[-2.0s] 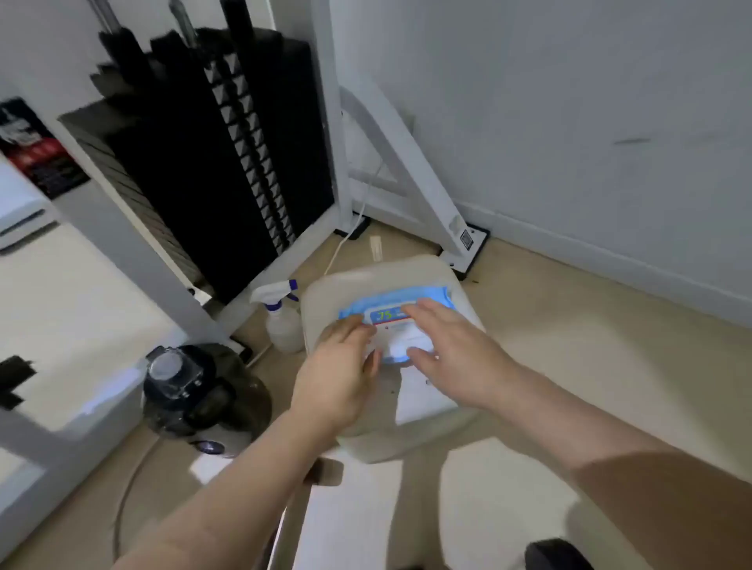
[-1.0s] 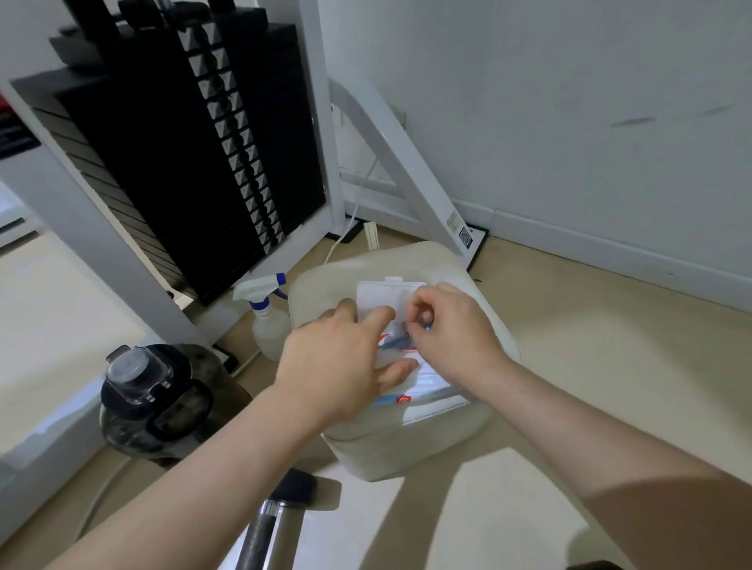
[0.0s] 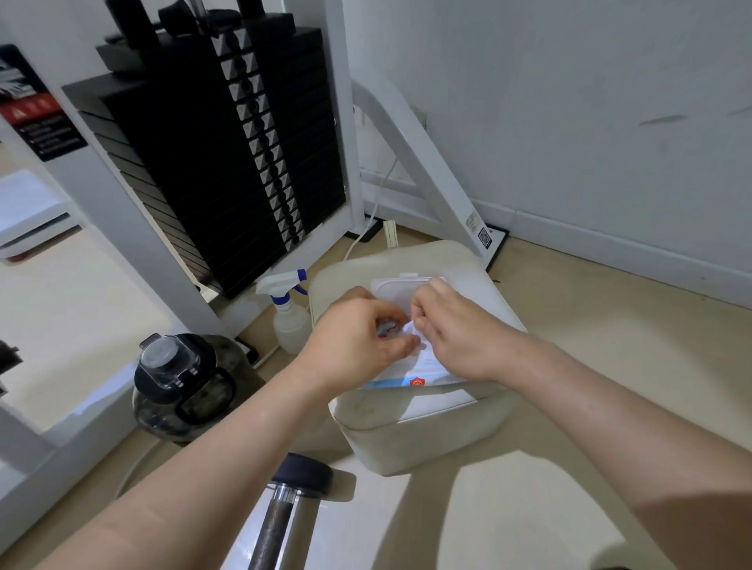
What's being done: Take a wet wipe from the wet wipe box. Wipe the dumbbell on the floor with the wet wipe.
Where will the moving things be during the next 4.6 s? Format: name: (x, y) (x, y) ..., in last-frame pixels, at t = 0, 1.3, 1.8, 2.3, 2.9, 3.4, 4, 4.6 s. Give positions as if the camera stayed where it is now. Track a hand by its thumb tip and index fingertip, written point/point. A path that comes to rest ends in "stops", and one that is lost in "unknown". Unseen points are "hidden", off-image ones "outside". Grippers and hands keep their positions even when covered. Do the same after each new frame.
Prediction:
blue and white wet wipe pack: (405, 347) (415, 350) (412, 346) (422, 297) (429, 304) stops
white wet wipe: (405, 333) (293, 423) (295, 425) (374, 359) (460, 354) (644, 522) outside outside
left hand: (421, 337)/(413, 327) (382, 362)/(424, 343) (379, 404)/(371, 374) (395, 324)/(396, 310) (413, 314)/(426, 321) (535, 420)/(583, 425) outside outside
right hand: (417, 317)/(416, 320) (433, 313)/(413, 285) (425, 379)/(422, 346) (410, 300)/(393, 290) (470, 342)/(458, 327) (659, 485)/(661, 501) outside outside

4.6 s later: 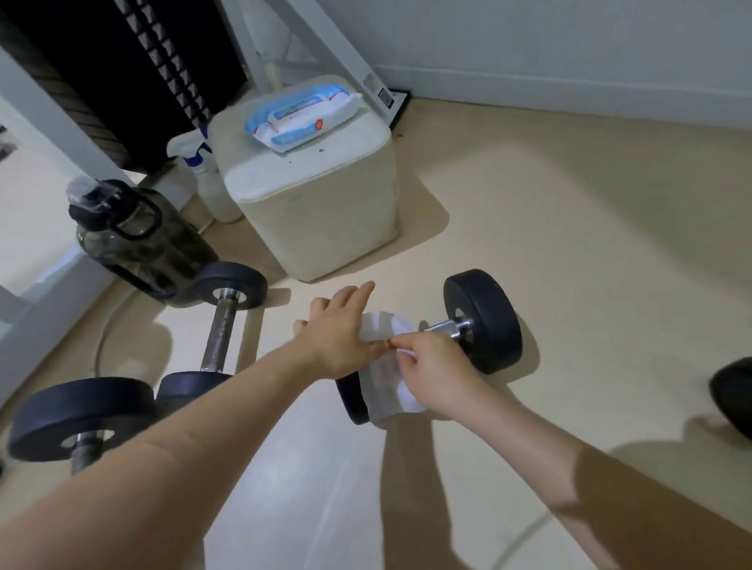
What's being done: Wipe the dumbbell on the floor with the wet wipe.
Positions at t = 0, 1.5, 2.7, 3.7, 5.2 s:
white wet wipe: (388, 367) (398, 351) (412, 316) (410, 311) (408, 337)
black dumbbell marked 10: (425, 341) (429, 345) (419, 330) (416, 323) (417, 334)
left hand: (386, 338)/(370, 279) (386, 410)/(354, 316) (374, 396)/(353, 316) (365, 358)/(365, 295) (437, 404)/(436, 377)
right hand: (404, 346)/(384, 344) (413, 361)/(404, 357) (424, 330)/(415, 324) (420, 328)/(412, 320) (423, 342)/(412, 341)

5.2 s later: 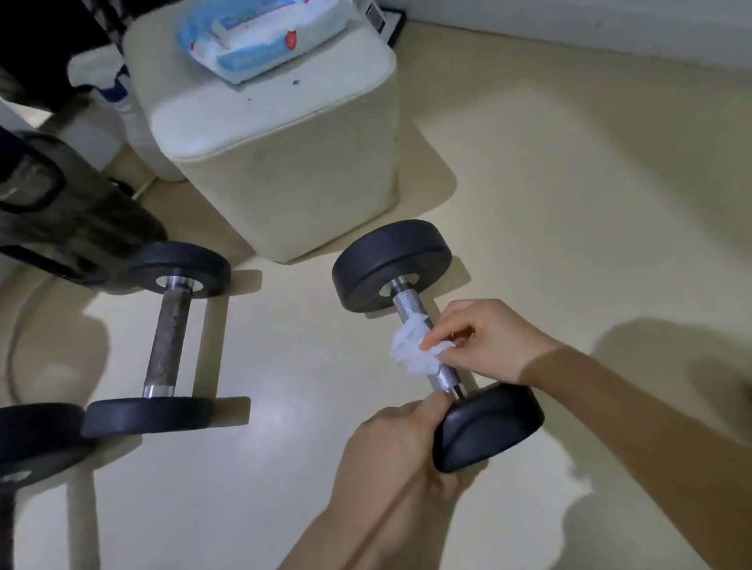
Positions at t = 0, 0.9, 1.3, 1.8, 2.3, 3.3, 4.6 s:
white wet wipe: (416, 346) (369, 317) (355, 359) (311, 361) (312, 381) (342, 399) (283, 366)
black dumbbell marked 10: (427, 338) (396, 358) (371, 372) (330, 390) (316, 396) (303, 396) (280, 413)
left hand: (474, 468)/(461, 410) (394, 486)/(401, 405) (342, 473)/(359, 410) (344, 529)/(339, 449) (314, 534)/(322, 458) (309, 522)/(304, 476) (298, 551)/(300, 476)
right hand: (436, 351)/(422, 351) (387, 312)/(384, 323) (371, 362)/(371, 368) (330, 354)/(328, 364) (331, 385)/(318, 393) (327, 388)/(329, 388) (287, 367)/(272, 368)

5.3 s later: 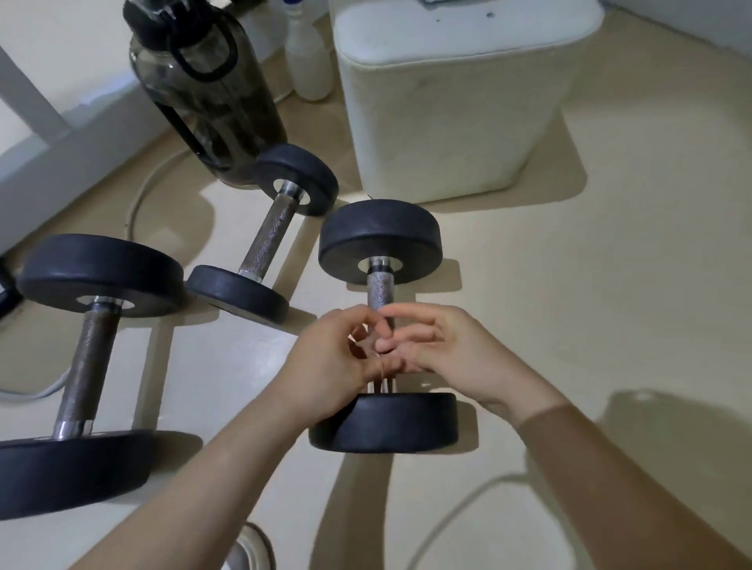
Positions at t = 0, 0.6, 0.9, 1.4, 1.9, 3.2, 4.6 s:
white wet wipe: (376, 344) (393, 337) (404, 335) (423, 332) (441, 329) (555, 313) (728, 263)
black dumbbell marked 10: (382, 327) (380, 324) (372, 326) (369, 325) (423, 328) (578, 325) outside
left hand: (401, 358)/(389, 343) (372, 356)/(398, 364) (368, 346)/(390, 353) (352, 364)/(392, 388) (420, 316)/(464, 311) (536, 323)/(556, 329) (738, 268)/(737, 231)
right hand: (393, 348)/(377, 318) (366, 444)/(383, 378) (345, 448)/(369, 383) (350, 461)/(372, 385) (453, 469)/(463, 370) (727, 397)/(713, 371) outside

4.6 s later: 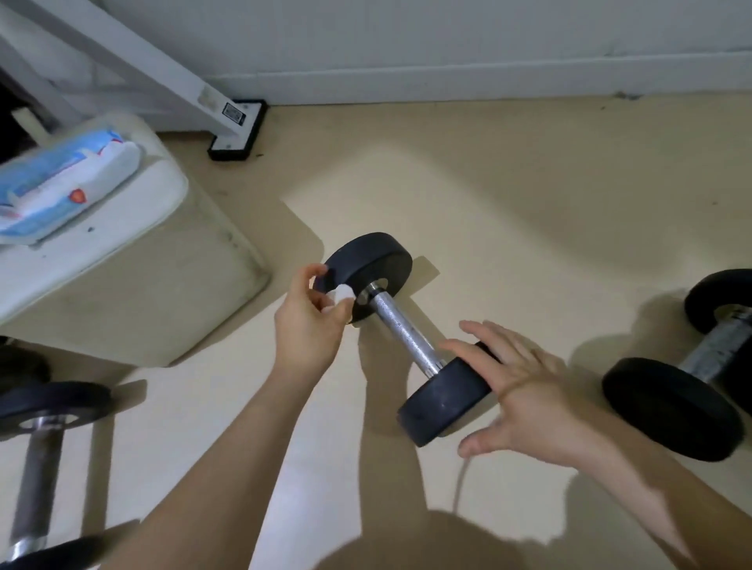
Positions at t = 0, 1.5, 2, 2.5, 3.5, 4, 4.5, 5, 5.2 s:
white wet wipe: (342, 296) (99, 358) outside (90, 488) outside (168, 551) (137, 503) outside (141, 567)
black dumbbell marked 10: (407, 334) (289, 299) stops
small black dumbbell: (38, 484) (38, 484) (5, 473) (73, 521) outside (173, 539) (143, 553) (135, 558) (135, 565)
left hand: (348, 297)/(333, 275) (78, 356)/(62, 360) outside outside outside outside outside outside outside
right hand: (454, 444)/(437, 350) (90, 375)/(71, 356) outside (89, 500)/(82, 482) outside (175, 535)/(161, 549) (146, 514)/(139, 513) outside outside/(134, 569)

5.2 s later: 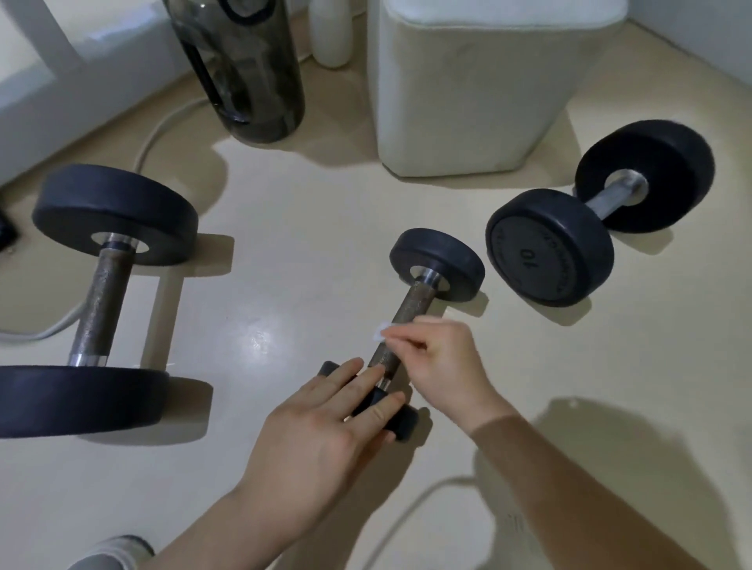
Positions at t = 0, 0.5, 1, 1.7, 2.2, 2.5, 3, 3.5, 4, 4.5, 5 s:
white wet wipe: (383, 333) (423, 293) (416, 338) (459, 318) (425, 377) (404, 398) (458, 377) (488, 391) (491, 401) (495, 437) (525, 461)
small black dumbbell: (402, 329) (413, 337) (426, 346) (455, 365) (447, 366) (444, 375) (460, 403) (483, 424) (491, 438) (517, 467) (545, 495)
left hand: (387, 428)/(397, 398) (380, 427)/(404, 390) (414, 429)/(417, 405) (453, 457)/(459, 420) (380, 447)/(384, 452) (403, 441)/(391, 377) (448, 500)/(394, 423) (448, 552)/(415, 466) (447, 527)/(458, 476) outside/(495, 546) outside/(522, 538)
right hand: (387, 338)/(375, 331) (422, 301)/(409, 297) (423, 333)/(409, 329) (462, 326)/(450, 323) (443, 364)/(432, 357) (417, 389)/(410, 384) (458, 384)/(448, 381) (497, 390)/(482, 385) (494, 415)/(481, 412) (515, 437)/(502, 438) (533, 463)/(517, 465)

